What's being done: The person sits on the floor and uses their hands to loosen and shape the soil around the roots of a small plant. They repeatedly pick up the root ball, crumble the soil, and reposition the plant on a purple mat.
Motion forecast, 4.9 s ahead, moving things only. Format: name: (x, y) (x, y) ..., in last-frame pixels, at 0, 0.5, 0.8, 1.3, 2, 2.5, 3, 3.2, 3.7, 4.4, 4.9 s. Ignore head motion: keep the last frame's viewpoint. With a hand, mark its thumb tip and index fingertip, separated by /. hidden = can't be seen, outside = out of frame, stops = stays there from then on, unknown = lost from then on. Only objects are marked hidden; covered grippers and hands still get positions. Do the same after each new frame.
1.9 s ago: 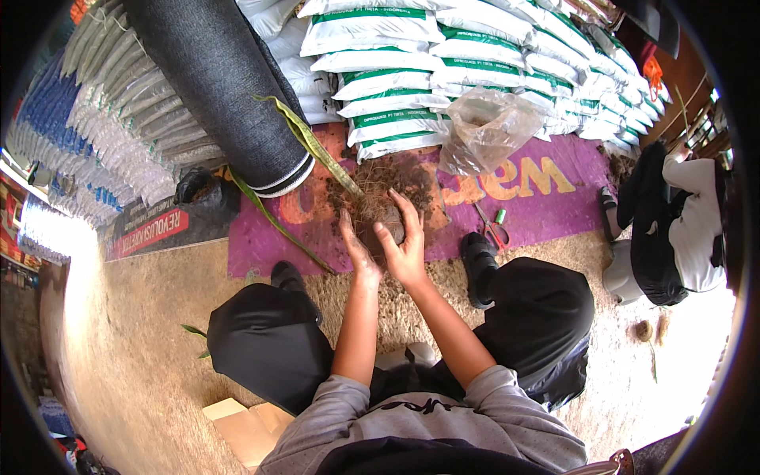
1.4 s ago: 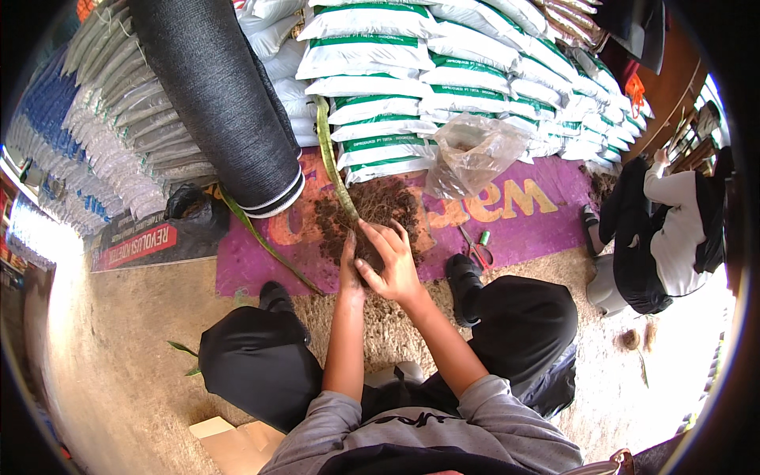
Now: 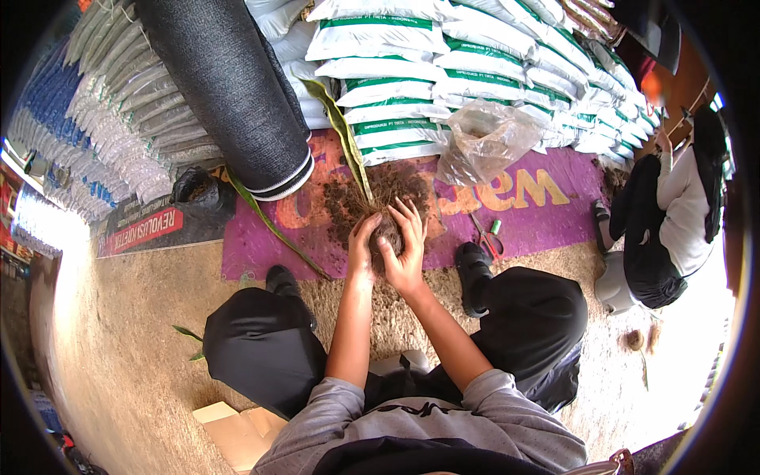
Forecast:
snake plant with fibre-wrapped root ball: (384, 234) (378, 241) (384, 241) (381, 240) (359, 234) (358, 236) (346, 236) (349, 237) (360, 237) (354, 235) (373, 211)
small clump of brown fibre: hidden hidden hidden hidden hidden hidden (479, 195) (482, 154) hidden hidden hidden
left hand: (366, 217)/(377, 211) (368, 221)/(378, 218) (368, 217)/(384, 214) (358, 220)/(379, 213) (333, 217)/(355, 209) (335, 219)/(356, 212) (325, 223)/(343, 215) (326, 223)/(343, 214) (338, 222)/(356, 212) (338, 222)/(353, 213) (329, 216)/(338, 196)
right hand: (373, 241)/(389, 207) (380, 245)/(382, 216) (418, 234)/(405, 197) (406, 226)/(397, 199) (373, 256)/(377, 216) (375, 258)/(375, 245) (460, 178)/(461, 180) (458, 140)/(459, 137) (367, 191)/(387, 165) (352, 230)/(352, 211) (372, 212)/(384, 185)

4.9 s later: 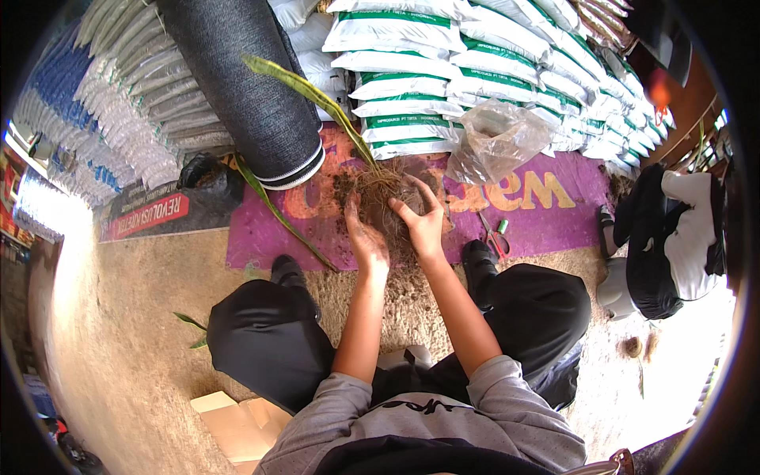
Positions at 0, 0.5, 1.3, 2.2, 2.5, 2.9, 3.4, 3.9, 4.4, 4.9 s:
snake plant with fibre-wrapped root ball: (391, 203) (384, 220) (379, 219) (386, 228) (379, 226) (367, 224) (382, 219) (382, 220) (375, 223) (391, 222)
left hand: (348, 204)/(356, 186) (354, 205)/(376, 193) (343, 204)/(364, 194) (355, 210)/(380, 191) (345, 214)/(375, 193) (344, 210)/(369, 195) (357, 210)/(370, 196) (351, 204)/(377, 186) (348, 209)/(372, 197) (363, 209)/(385, 200)
right hand: (391, 203)/(403, 178) (371, 233)/(392, 195) (373, 231)/(388, 195) (375, 239)/(390, 195) (370, 242)/(400, 188) (356, 245)/(374, 195) (371, 231)/(399, 194) (370, 233)/(395, 193) (370, 237)/(383, 201) (387, 227)/(403, 198)

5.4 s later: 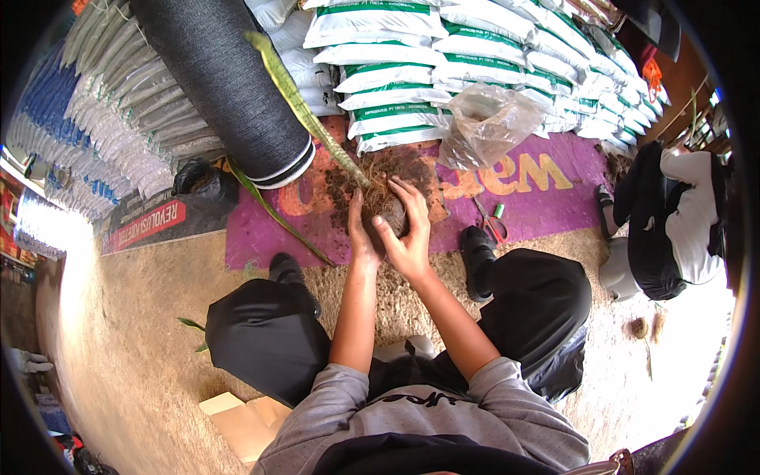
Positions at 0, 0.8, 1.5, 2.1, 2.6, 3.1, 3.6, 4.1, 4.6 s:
snake plant with fibre-wrapped root ball: (382, 213) (374, 218) (382, 213) (363, 217) (383, 211) (373, 223) (365, 228) (378, 229) (357, 225)
left hand: (356, 192)/(379, 181) (351, 194)/(370, 188) (354, 197)/(373, 184) (334, 197)/(353, 188) (348, 199)/(370, 188) (350, 207)/(373, 198) (342, 208)/(364, 199) (349, 211)/(370, 198) (333, 207)/(361, 198)
right hand: (375, 219)/(395, 184) (386, 206)/(395, 173) (373, 216)/(390, 181) (450, 187)/(441, 167) (374, 221)/(397, 185) (367, 229)/(376, 196) (363, 233)/(363, 204) (422, 209)/(418, 172) (395, 219)/(399, 180)

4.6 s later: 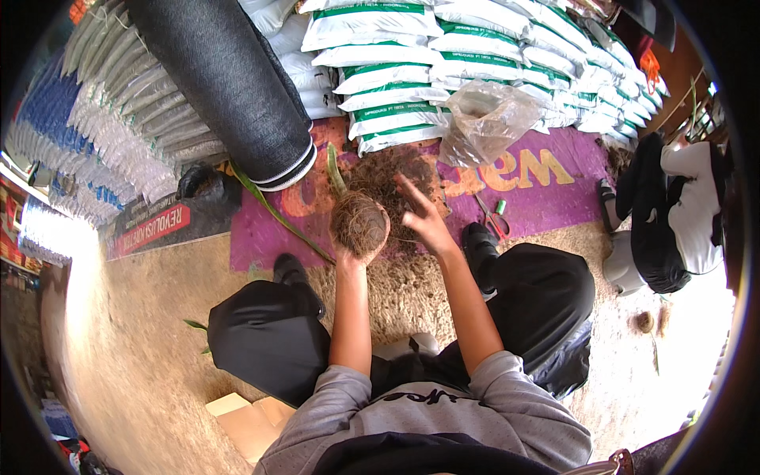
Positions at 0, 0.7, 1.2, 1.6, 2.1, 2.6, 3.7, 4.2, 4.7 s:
snake plant with fibre-wrapped root ball: (359, 223) (360, 220) (371, 217) (397, 201) (373, 212) (388, 197) (395, 206) (383, 220) (393, 205)
left hand: (335, 206)/(362, 197) (333, 211)/(356, 195) (352, 199)/(375, 188) (334, 192)/(357, 175) (345, 192)/(369, 175) (345, 189)/(359, 176) (352, 193)/(374, 182) (361, 197)/(376, 194) (350, 193)/(368, 183)
right hand: (396, 216)/(399, 178) (360, 256)/(361, 201) (357, 228)/(376, 181) (384, 202)/(403, 169) (359, 224)/(387, 168) (372, 209)/(401, 163) (383, 212)/(398, 180) (379, 218)/(381, 196) (376, 215)/(400, 184)

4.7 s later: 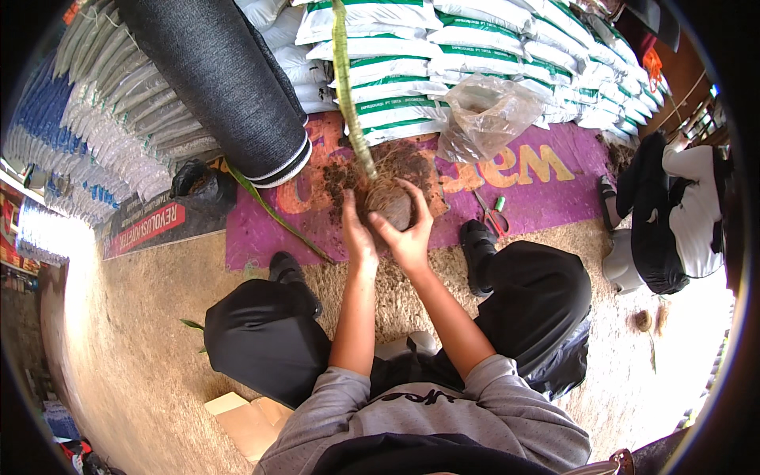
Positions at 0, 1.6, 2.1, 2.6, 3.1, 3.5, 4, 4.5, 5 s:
snake plant with fibre-wrapped root ball: (388, 205) (380, 221) (382, 206) (367, 221) (371, 221) (367, 219) (368, 213) (371, 221) (372, 230)
left hand: (344, 193)/(363, 181) (356, 204)/(369, 195) (326, 198)/(355, 182) (337, 201)/(358, 185) (345, 199)/(360, 192) (340, 196)/(357, 189) (336, 191)/(361, 179) (340, 198)/(361, 190) (353, 203)/(364, 197)
right hand: (371, 217)/(395, 184) (371, 222)/(385, 190) (372, 212)/(392, 179) (367, 222)/(379, 182) (398, 198)/(394, 174) (399, 192)/(404, 171) (360, 226)/(377, 186) (404, 194)/(403, 167) (376, 211)/(374, 197)

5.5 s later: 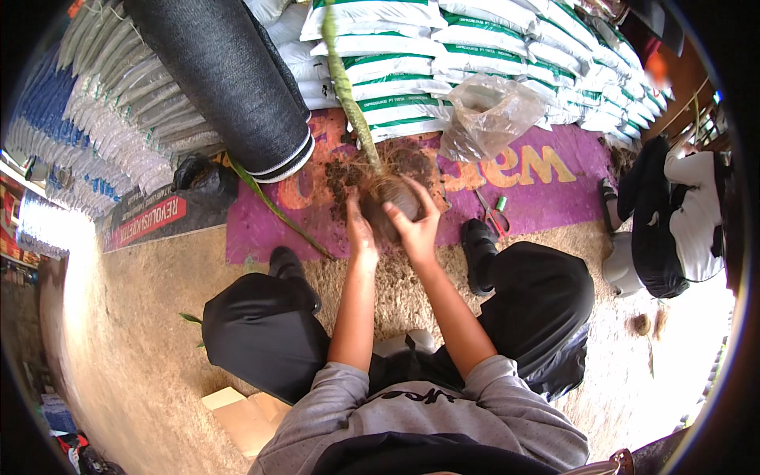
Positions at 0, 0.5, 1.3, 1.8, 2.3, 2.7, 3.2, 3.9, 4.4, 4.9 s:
snake plant with fibre-wrapped root ball: (391, 205) (374, 214) (383, 222) (376, 219) (365, 219) (364, 218) (361, 217) (371, 217) (381, 214) (366, 215)
left hand: (349, 189)/(370, 177) (344, 194)/(360, 183) (371, 207)/(368, 193) (348, 199)/(367, 189) (335, 201)/(350, 194) (343, 199)/(356, 189) (336, 199)/(359, 187) (355, 199)/(370, 195) (350, 199)/(372, 188) (339, 198)/(366, 181)
right hand: (385, 206)/(400, 178) (385, 205)/(390, 176) (416, 163)/(417, 142) (393, 185)/(400, 154) (355, 244)/(370, 196) (417, 196)/(434, 156) (425, 210)/(433, 169) (365, 231)/(372, 196) (378, 221)/(394, 189) (378, 221)/(377, 185)

